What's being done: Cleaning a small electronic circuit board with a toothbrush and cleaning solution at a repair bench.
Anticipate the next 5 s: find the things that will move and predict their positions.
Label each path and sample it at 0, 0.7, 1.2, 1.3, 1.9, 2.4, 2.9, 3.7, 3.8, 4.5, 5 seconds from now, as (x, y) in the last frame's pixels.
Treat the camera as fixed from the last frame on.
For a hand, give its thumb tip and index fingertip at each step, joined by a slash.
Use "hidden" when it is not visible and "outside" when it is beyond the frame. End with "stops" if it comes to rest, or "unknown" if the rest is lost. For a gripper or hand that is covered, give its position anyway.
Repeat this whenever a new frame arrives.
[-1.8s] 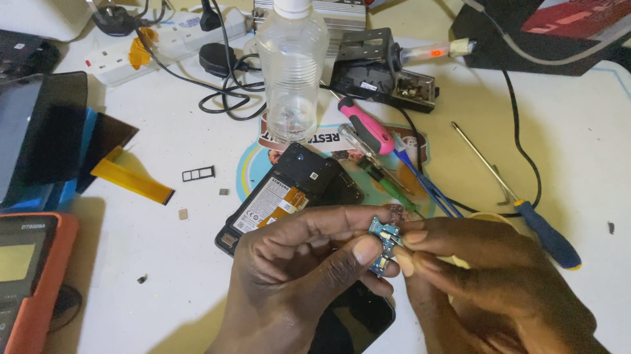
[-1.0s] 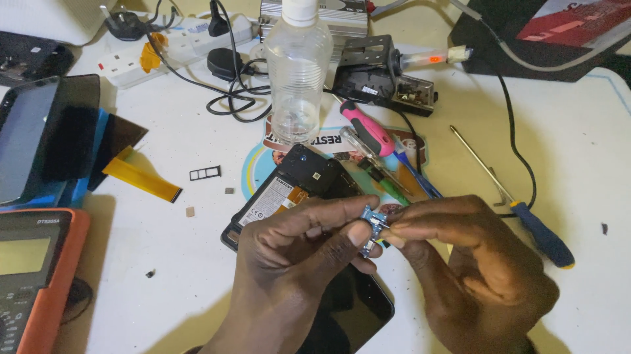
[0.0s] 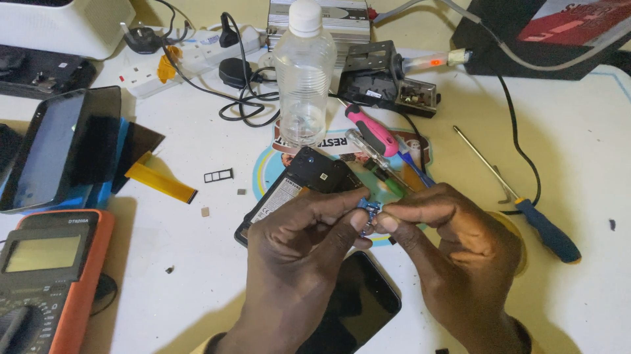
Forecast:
small blue circuit board: (370, 213) (362, 196) hidden hidden hidden (388, 210) (396, 212) (397, 218) (396, 220) (399, 227) (385, 217)
thin metal needle: (381, 210) hidden hidden hidden hidden hidden hidden hidden hidden hidden (440, 196)
left hand: (362, 219)/(369, 200) (358, 210)/(350, 171) (378, 229)/(390, 226) (370, 230)/(382, 225) (353, 246)/(383, 227) (370, 230)/(388, 189) (378, 222)/(394, 218) (373, 224)/(387, 206) (372, 224)/(388, 207) (386, 240)/(399, 224) (379, 238)/(380, 222)
right hand: (386, 214)/(390, 219) (419, 196)/(441, 203) (427, 180)/(443, 182) (429, 179)/(446, 185) (428, 177)/(444, 175) (402, 214)/(402, 191) (412, 216)/(410, 205) (426, 228)/(418, 211) (426, 229)/(417, 213) (423, 232)/(413, 210) (438, 214)/(451, 183)

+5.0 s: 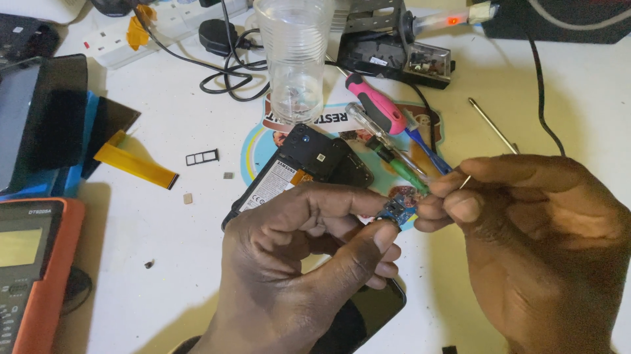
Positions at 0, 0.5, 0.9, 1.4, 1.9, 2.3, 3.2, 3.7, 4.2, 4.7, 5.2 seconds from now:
small blue circuit board: (396, 209) (397, 209) (396, 213) (399, 214) (395, 219) (396, 223) (401, 212) (389, 210) (386, 217) stops
thin metal needle: (464, 182) (428, 220) (419, 220) (419, 216) (415, 220) (416, 228) (440, 212) (409, 222) (405, 229) stops
left hand: (389, 237)/(389, 216) (388, 237)/(388, 214) (388, 237)/(390, 214) (391, 239)/(392, 218) (384, 238)/(390, 217) (388, 241)/(392, 224) (378, 226)/(383, 204) (377, 227)/(386, 206) (375, 232)/(383, 216) stops
right hand: (462, 204)/(478, 165) (435, 229)/(467, 227) (482, 276)/(445, 231) (451, 270)/(442, 227) (451, 254)/(429, 231) (455, 251)/(429, 229) (458, 214)/(489, 221) (421, 235)/(449, 238) (426, 254)/(437, 254) (425, 265)/(411, 249) (429, 251)/(434, 236)

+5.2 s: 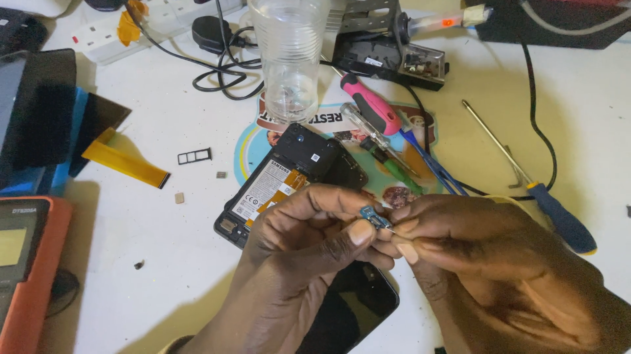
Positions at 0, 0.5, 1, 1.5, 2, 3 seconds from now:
small blue circuit board: (374, 217) (373, 214) (375, 211) (366, 200) (374, 204) (369, 216)
left hand: (367, 233)/(373, 214) (366, 232)/(370, 211) (369, 229)/(371, 209) (359, 216)/(362, 195) (353, 220)/(357, 205) outside
right hand: (420, 252)/(424, 238) (410, 244)/(396, 230) (401, 224)/(421, 236) (427, 207)/(443, 206) (390, 207)/(406, 199) (381, 215)/(391, 210)

